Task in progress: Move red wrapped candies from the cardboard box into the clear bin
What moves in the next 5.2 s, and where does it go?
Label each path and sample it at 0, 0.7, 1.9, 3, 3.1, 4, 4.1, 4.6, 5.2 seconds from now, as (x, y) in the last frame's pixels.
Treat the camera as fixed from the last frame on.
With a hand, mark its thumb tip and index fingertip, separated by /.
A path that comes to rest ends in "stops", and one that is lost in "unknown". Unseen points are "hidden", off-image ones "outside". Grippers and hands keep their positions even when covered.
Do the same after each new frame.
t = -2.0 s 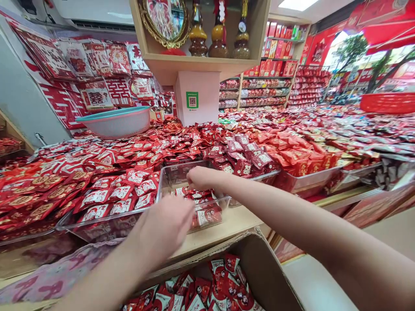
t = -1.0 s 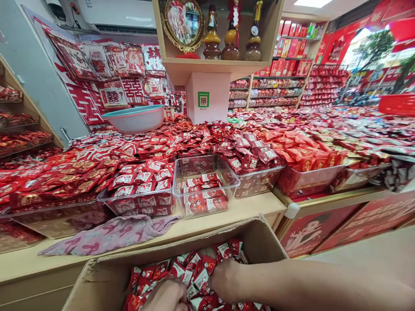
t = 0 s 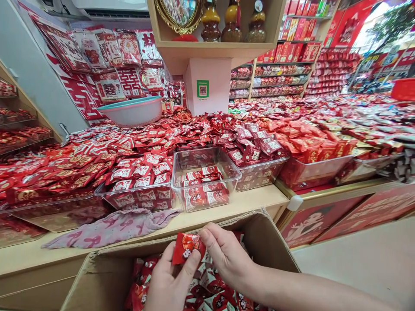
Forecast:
red and white wrapped candy: (189, 248) (195, 248) (190, 178) (187, 175) (186, 175) (190, 175) stops
left hand: (200, 249)/(192, 236) (196, 252)/(187, 228) (143, 229)/(147, 220) stops
right hand: (202, 232)/(206, 249) (202, 231)/(202, 229) (196, 183)/(197, 182) (195, 176)/(191, 173) (194, 175)/(190, 173) (200, 165)/(202, 170) (199, 165)/(200, 169) (206, 173)/(204, 171) (203, 170)/(202, 170)

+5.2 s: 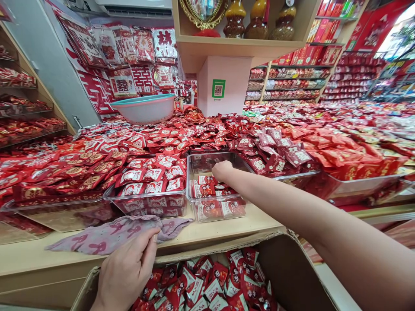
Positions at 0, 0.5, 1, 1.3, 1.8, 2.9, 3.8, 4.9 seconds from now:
left hand: (155, 241)/(158, 231) (154, 242)/(157, 230) (155, 242)/(158, 230) (155, 241)/(158, 231) (155, 242)/(158, 231) (152, 243)/(157, 231) (220, 269)/(217, 286) (214, 279)/(213, 291)
right hand: (217, 176)/(216, 174) (218, 183)/(212, 179) (208, 180)/(209, 175) (210, 176)/(208, 172) (219, 186)/(216, 179) outside (225, 278)/(237, 283) outside/(230, 301)

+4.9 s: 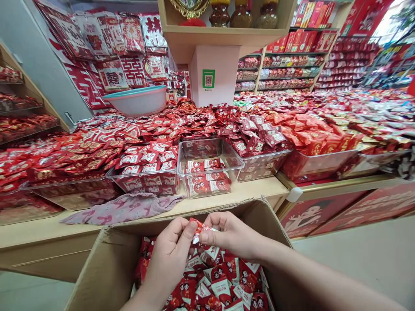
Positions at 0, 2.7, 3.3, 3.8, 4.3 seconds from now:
red and white wrapped candy: (200, 233) (209, 162) (209, 163) (210, 165) (210, 169)
left hand: (194, 223)/(194, 234) (138, 203)/(140, 202) (139, 204)/(140, 202) (140, 203)/(141, 202) (140, 205)/(143, 206)
right hand: (200, 237)/(205, 237) (211, 159)/(209, 158) (214, 168)/(212, 164) (215, 167)/(214, 168) (208, 165)/(208, 167)

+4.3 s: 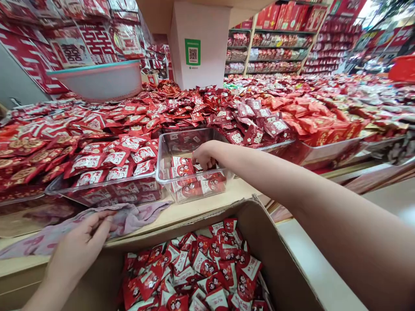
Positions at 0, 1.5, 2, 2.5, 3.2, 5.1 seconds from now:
red and white wrapped candy: (200, 166) (199, 158) hidden hidden hidden (196, 157)
left hand: (110, 223)/(115, 222) (191, 162)/(191, 158) (192, 163)/(192, 158) (192, 164)/(191, 161) (192, 164)/(190, 161) (187, 162)/(184, 161)
right hand: (197, 162)/(198, 164) (204, 157)/(200, 156) (205, 162)/(199, 160) (202, 172)/(203, 166) (209, 164)/(203, 163) (200, 159)/(196, 157)

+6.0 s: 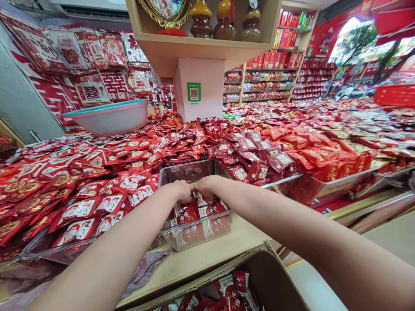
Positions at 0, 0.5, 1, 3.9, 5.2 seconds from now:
left hand: (195, 200)/(192, 193) (194, 199)/(194, 192) (192, 209)/(191, 192) unknown
right hand: (212, 206)/(207, 200) (215, 204)/(210, 202) (209, 196)/(204, 189) (215, 299)/(210, 304) outside

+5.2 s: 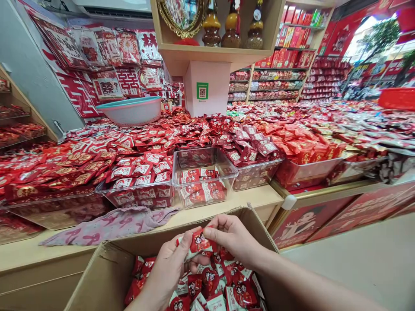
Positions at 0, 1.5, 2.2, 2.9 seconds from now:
red and white wrapped candy: (197, 243) (197, 175) (190, 177) (188, 177)
left hand: (195, 233)/(203, 231) (169, 226)/(170, 222) (168, 224)/(169, 224) (166, 226)/(167, 225)
right hand: (205, 230)/(211, 235) (202, 176)/(202, 173) (199, 182)/(197, 180) (199, 183)/(200, 181)

